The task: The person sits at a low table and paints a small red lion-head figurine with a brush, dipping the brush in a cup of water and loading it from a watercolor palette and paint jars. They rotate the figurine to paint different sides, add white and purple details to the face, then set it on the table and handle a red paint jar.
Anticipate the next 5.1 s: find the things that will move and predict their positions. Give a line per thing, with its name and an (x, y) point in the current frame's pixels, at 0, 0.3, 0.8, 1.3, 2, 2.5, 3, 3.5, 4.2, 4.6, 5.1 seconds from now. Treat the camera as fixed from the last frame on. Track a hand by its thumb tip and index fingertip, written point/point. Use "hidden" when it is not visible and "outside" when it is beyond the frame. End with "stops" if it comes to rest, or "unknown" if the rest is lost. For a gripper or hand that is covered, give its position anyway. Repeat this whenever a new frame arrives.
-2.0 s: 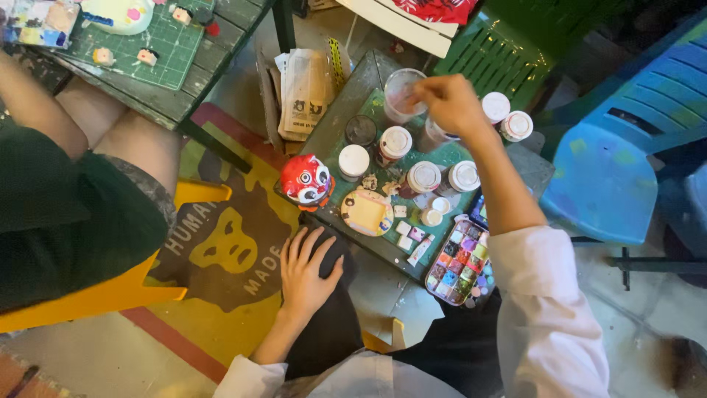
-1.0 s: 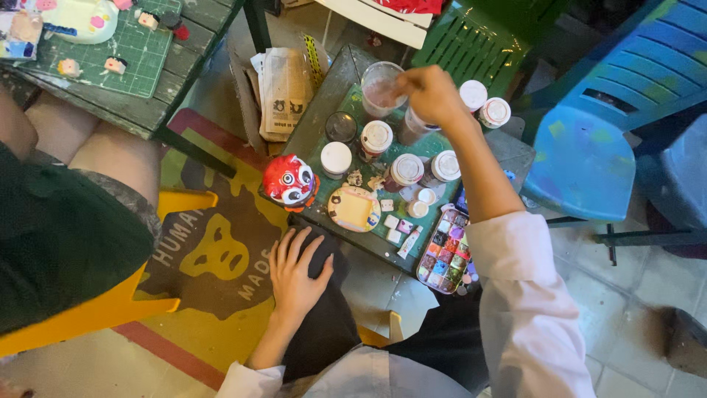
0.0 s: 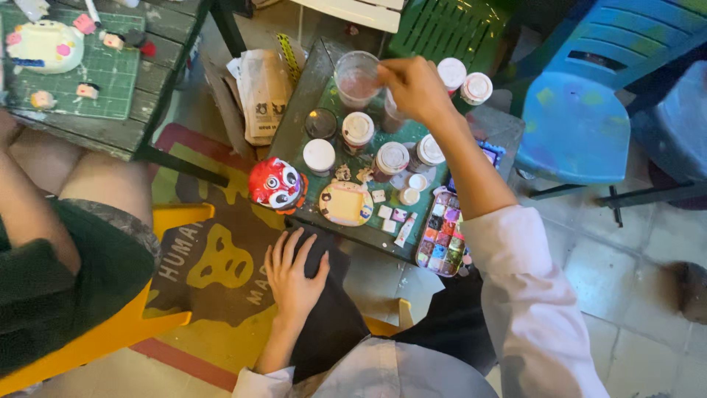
thin blue-handled paintbrush: (371, 75) (387, 87) hidden hidden (453, 268) (448, 293) (424, 309) (439, 312) (439, 320) (428, 320) (435, 323)
crumpled paint-stained tissue: (365, 175) (365, 175) (359, 181) (352, 188) (390, 217) (406, 261) (395, 273) (399, 278) (403, 286) (400, 286) (393, 285)
left hand: (323, 254)/(313, 237) (356, 221)/(350, 208) (363, 182)/(368, 169) (350, 197)/(348, 177) (391, 241)/(389, 203) (411, 282)/(410, 246) (394, 276)/(378, 244) (404, 299)/(394, 277) (403, 307)/(397, 288) (401, 299)/(393, 279) (394, 305)/(378, 267)
right hand: (382, 72)/(380, 74) (394, 87)/(399, 89) (404, 91)/(414, 102) (411, 104)/(417, 111) (475, 288)/(468, 280) (469, 312)/(468, 306) (452, 338)/(446, 333) (467, 342)/(461, 338) (461, 347)/(457, 342) (449, 344)/(443, 343) (454, 343)/(453, 339)

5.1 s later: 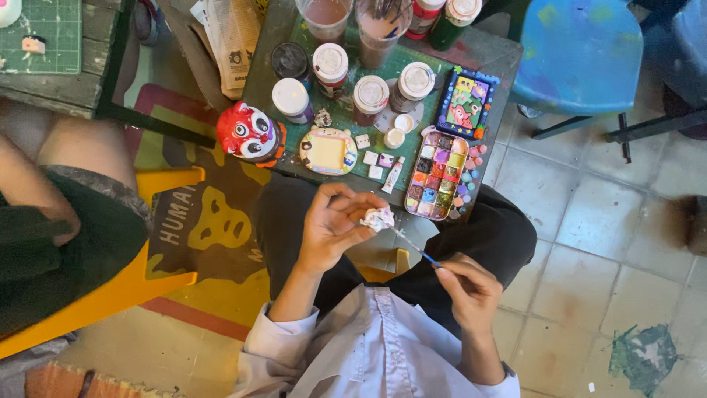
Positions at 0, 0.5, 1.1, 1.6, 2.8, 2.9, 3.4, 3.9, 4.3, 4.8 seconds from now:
thin blue-handled paintbrush: (421, 252) (434, 245) (461, 233) (466, 238) (452, 219) (464, 215) (478, 116) (483, 138) (488, 158) (496, 190)
crumpled paint-stained tissue: (378, 219) (353, 192) (346, 127) (340, 117) stops
small cream paint jar: (394, 138) (394, 138) (394, 138) (394, 138) (394, 138) (394, 138) (394, 138) (388, 132) (383, 150) (393, 219)
small white jar lid: (404, 123) (404, 123) (404, 123) (404, 123) (404, 123) (404, 123) (404, 123) (397, 118) (414, 133) (411, 216)
left hand: (370, 233)/(352, 194) (349, 194)/(328, 178) (356, 133)/(350, 125) (297, 165)/(298, 172) (275, 156)/(198, 123) (270, 158)/(189, 131) (391, 162)/(367, 131) (390, 140)/(379, 120) (388, 154)/(371, 130) (401, 231)/(390, 203)
right hand: (440, 271)/(440, 267) (451, 267)/(453, 261) (471, 251)/(476, 246) (498, 237)/(491, 237) (483, 219)/(466, 219) (498, 216)/(480, 216) (417, 134)/(405, 111) (408, 125)/(391, 104) (419, 151)/(415, 117) (419, 235)/(412, 202)

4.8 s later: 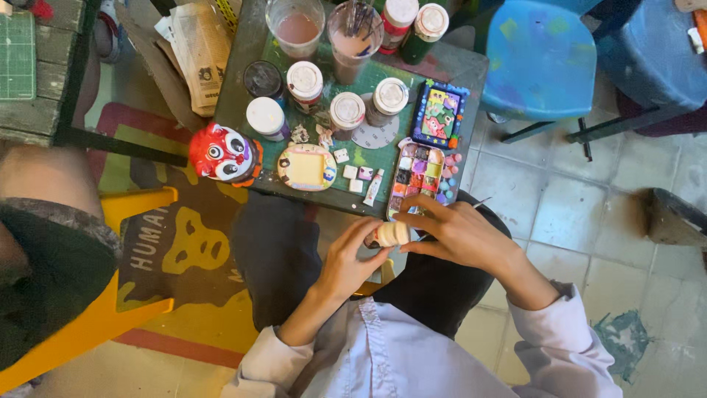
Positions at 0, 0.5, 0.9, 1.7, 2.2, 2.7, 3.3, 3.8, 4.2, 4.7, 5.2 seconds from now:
thin blue-handled paintbrush: (478, 205) (465, 252) (461, 248) (453, 236) (450, 234) (461, 228) (473, 232) (448, 238) (463, 221) (462, 200) (456, 139)
small cream paint jar: (382, 235) (376, 261) (377, 274) (374, 285) (376, 299) (372, 276) (378, 266) (384, 291) (379, 269) (379, 245) (379, 152)
small white jar lid: (400, 232) (391, 258) (394, 274) (392, 284) (395, 298) (390, 274) (394, 261) (394, 294) (392, 267) (388, 243) (381, 149)
left hand: (391, 247)/(379, 220) (386, 275)/(377, 249) (385, 289)/(380, 259) (379, 307)/(385, 270) (369, 319)/(391, 291) (373, 299)/(387, 263) (380, 283)/(383, 245) (389, 304)/(394, 281) (393, 286)/(387, 262) (388, 254)/(384, 232) (337, 203)/(331, 187)
right hand: (409, 250)/(400, 219) (390, 274)/(395, 246) (388, 294)/(402, 269) (394, 311)/(395, 275) (402, 326)/(403, 282) (396, 298)/(399, 259) (394, 280)/(407, 250) (390, 312)/(406, 282) (388, 289)/(410, 255) (385, 260)/(402, 235) (376, 162)/(399, 147)

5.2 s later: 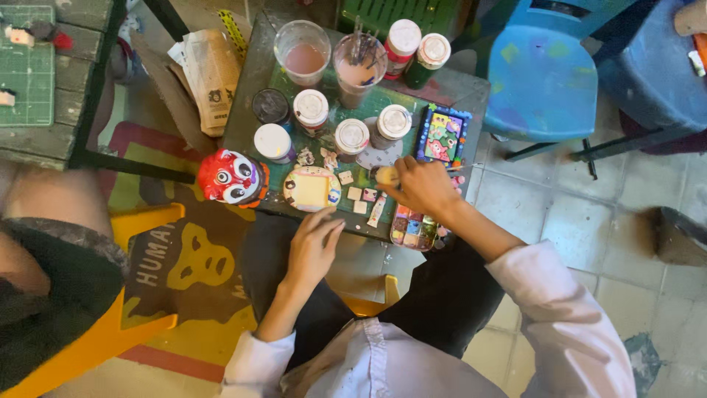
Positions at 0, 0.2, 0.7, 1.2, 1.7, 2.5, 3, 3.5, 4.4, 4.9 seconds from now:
thin blue-handled paintbrush: (461, 167) (458, 171) (449, 181) hidden hidden hidden (462, 174) (442, 164) (398, 200) (407, 241)
red paint jar: (310, 114) (310, 114) (310, 114) (310, 114) (310, 114) (310, 114) (310, 114) (316, 104) (376, 246) (387, 269)
white jar lid with red inside: (310, 106) (310, 106) (310, 106) (310, 106) (310, 106) (310, 106) (310, 106) (316, 98) (373, 244) (375, 266)
left hand: (343, 229)/(337, 213) (329, 237)/(320, 239) (319, 221)/(316, 217) (328, 219)/(320, 224) (309, 230)/(312, 237) (321, 208)/(314, 210) (322, 154)/(313, 149) (330, 117)/(303, 84) (384, 270)/(370, 222) (388, 260)/(367, 243)
right hand: (381, 188)/(404, 173) (372, 180)/(396, 164) (385, 191)/(397, 193) (394, 196)/(403, 198) (417, 192)/(425, 196) (402, 194)/(407, 192) (522, 159)/(482, 155) (507, 147)/(474, 164) (379, 263)/(407, 244) (387, 286)/(407, 271)

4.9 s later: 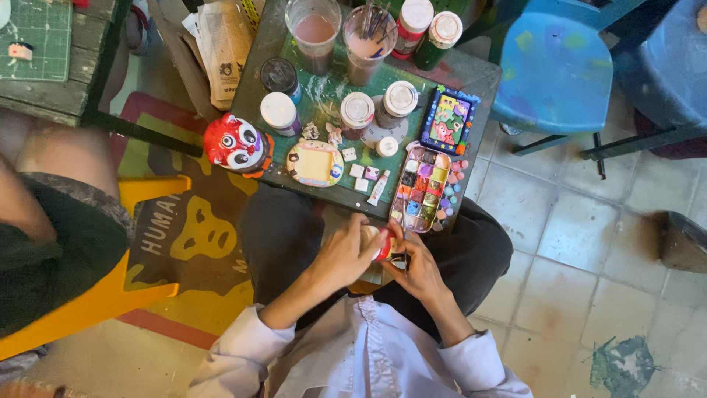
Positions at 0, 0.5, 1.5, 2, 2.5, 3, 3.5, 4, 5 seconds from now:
thin blue-handled paintbrush: (403, 219) (396, 237) (404, 222) (441, 231) (439, 234) (411, 246) (448, 244) (410, 266) (402, 264)
red paint jar: (382, 245) (373, 249) (381, 232) (414, 210) (411, 221) (378, 238) (358, 225) (364, 234) (369, 246)
white jar lid with red inside: (370, 240) (357, 254) (365, 234) (355, 120) (358, 110) stops
left hand: (383, 234)/(364, 218) (349, 232)/(374, 256) (357, 209)/(378, 234) (370, 140)/(325, 101) (376, 190)/(333, 140) (389, 261)/(378, 216) (372, 240)/(353, 201) (374, 247)/(359, 209) (378, 259)/(364, 217)
right hand: (381, 262)/(401, 248) (378, 264)/(394, 254) (384, 250)/(400, 236) (401, 230)/(440, 216) (396, 242)/(436, 223) (378, 259)/(405, 234) (466, 271)/(455, 252) (410, 267)/(420, 267) (390, 263)/(406, 257)

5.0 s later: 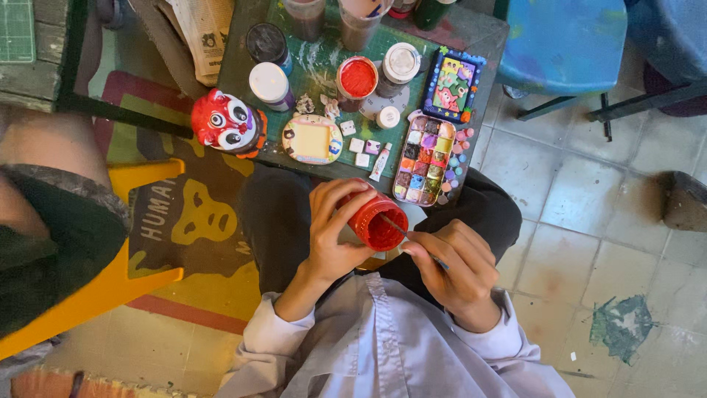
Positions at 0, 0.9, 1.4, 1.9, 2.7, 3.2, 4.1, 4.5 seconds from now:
thin blue-handled paintbrush: (414, 240) (468, 232) (477, 214) (482, 216) (479, 222) (468, 213) (448, 212) (459, 206)
red lion-head figurine: (226, 123) (226, 123) (226, 123) (226, 123) (226, 123) (226, 123) (223, 120) (194, 131)
red paint jar: (378, 222) (376, 220) (352, 192) (353, 183) (368, 169) (365, 162) stops
small white paint tube: (380, 163) (380, 163) (380, 163) (380, 163) (385, 155) (383, 146) (383, 146) hidden
small white square tile: (362, 160) (362, 160) (362, 160) (362, 160) (369, 146) stops
left hand: (387, 235)/(371, 192) (386, 232)/(368, 191) (370, 202)/(342, 174) (368, 191)/(339, 166) (381, 178)/(353, 152) (370, 194)/(332, 162) (260, 138)/(197, 105) (237, 159)/(176, 125)
right hand: (402, 240)/(418, 233) (525, 234)/(501, 232) (541, 213)/(510, 215) (539, 215)/(512, 217) (532, 219)/(504, 221) (514, 211)/(494, 212) (500, 204)/(475, 209) (518, 200)/(486, 206)

